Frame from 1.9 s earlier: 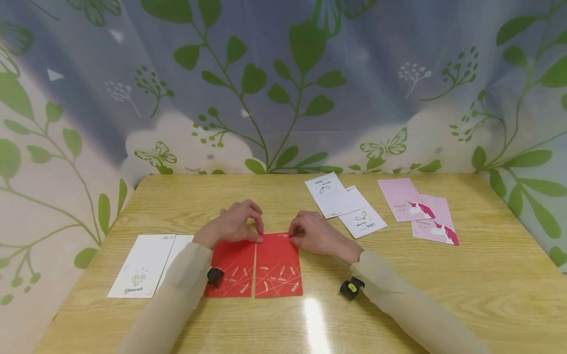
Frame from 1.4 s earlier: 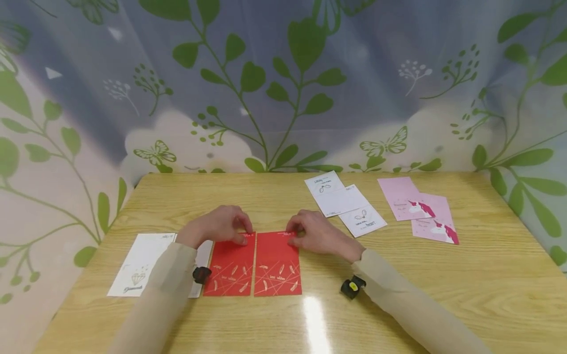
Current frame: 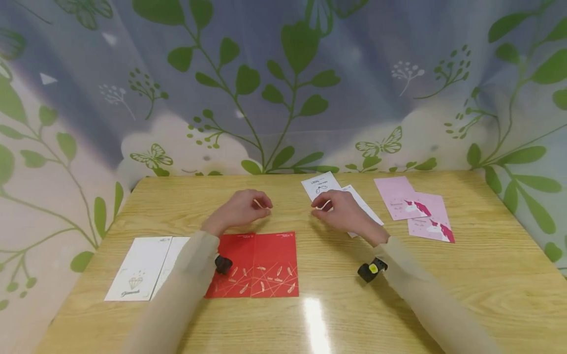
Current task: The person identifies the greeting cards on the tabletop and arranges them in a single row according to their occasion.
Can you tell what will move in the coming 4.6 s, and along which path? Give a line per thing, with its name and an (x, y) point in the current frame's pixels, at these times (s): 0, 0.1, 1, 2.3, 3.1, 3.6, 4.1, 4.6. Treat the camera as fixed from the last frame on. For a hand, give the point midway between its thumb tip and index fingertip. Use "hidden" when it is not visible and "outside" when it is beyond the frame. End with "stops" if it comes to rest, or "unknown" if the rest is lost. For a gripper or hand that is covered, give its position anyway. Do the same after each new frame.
white card with heart lettering: (322, 188) (322, 188) (325, 201) (337, 238) (327, 260) stops
white card with heart lettering: (363, 205) (363, 205) (356, 214) (350, 196) stops
left hand: (271, 209) (278, 206) (310, 193) (316, 208) (311, 228) (308, 232) stops
right hand: (312, 210) (320, 206) (347, 198) (343, 203) (337, 228) (334, 230) stops

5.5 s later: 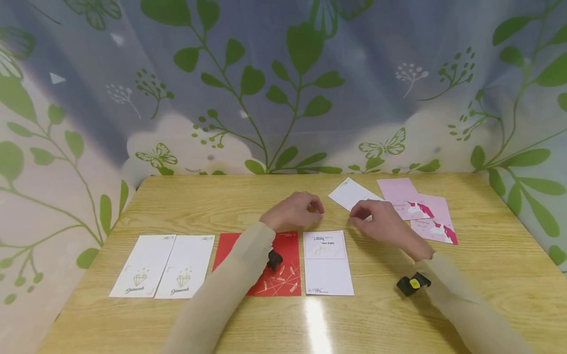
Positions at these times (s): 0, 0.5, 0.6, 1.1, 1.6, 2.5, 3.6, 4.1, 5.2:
white card with heart lettering: (353, 195) (361, 200) (363, 201) (357, 203) (370, 209) (382, 253) (373, 261) stops
pink unicorn card: (405, 199) (405, 199) (405, 199) (410, 190) (411, 190) (418, 192) stops
left hand: (320, 214) (335, 195) (336, 196) (331, 191) (347, 191) (355, 221) (348, 229) (347, 231) (335, 237)
right hand: (347, 218) (377, 204) (383, 205) (404, 211) (409, 202) (387, 219) (378, 228) (376, 231) (369, 241)

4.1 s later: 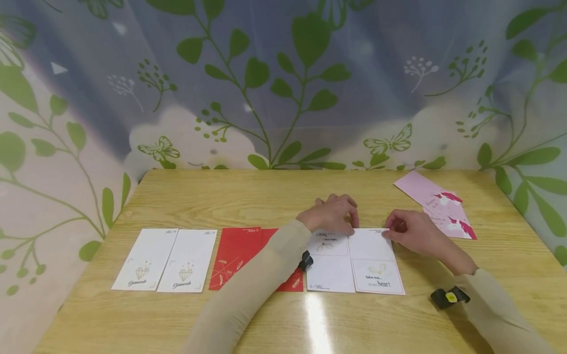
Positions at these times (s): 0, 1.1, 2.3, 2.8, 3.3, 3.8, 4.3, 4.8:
pink unicorn card: (423, 191) (423, 191) (423, 191) (423, 191) (426, 196) (419, 206) (419, 218) (418, 221)
pink unicorn card: (451, 219) (451, 219) (451, 219) (451, 219) (456, 208) (473, 193) stops
left hand: (350, 228) (338, 234) (344, 223) (384, 197) (396, 196) (386, 196) (391, 210) (389, 211)
right hand: (380, 229) (372, 239) (380, 230) (425, 223) (436, 224) (455, 214) (416, 204) (398, 201)

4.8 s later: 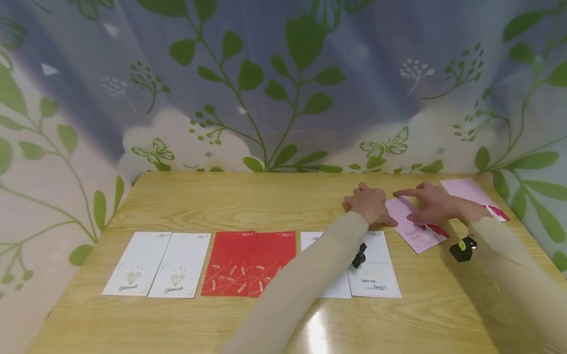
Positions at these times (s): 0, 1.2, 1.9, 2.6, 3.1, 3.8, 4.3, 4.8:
pink unicorn card: (415, 225) (432, 243) (427, 264) stops
pink unicorn card: (473, 197) (473, 197) (473, 197) (473, 197) (473, 197) (473, 197) (423, 200) (378, 198)
left hand: (385, 214) (399, 213) (395, 232) (391, 232) (390, 233) (391, 229) (387, 208) (359, 194)
right hand: (394, 204) (425, 214) (421, 236) (416, 236) (415, 235) (444, 213) (424, 209) (378, 211)

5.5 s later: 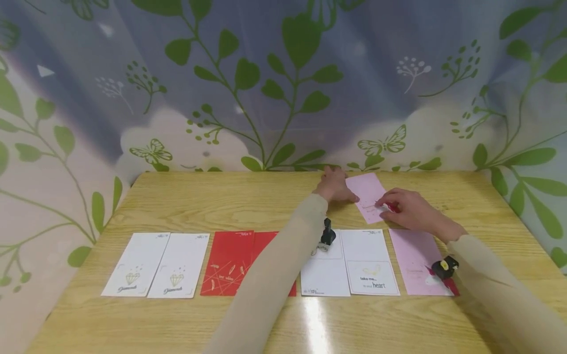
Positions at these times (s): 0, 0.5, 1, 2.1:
pink unicorn card: (370, 198) (387, 187) (434, 208) (474, 257)
left hand: (349, 187) (360, 172) (398, 189) (427, 228)
right hand: (374, 210) (397, 177) (431, 174) (463, 225)

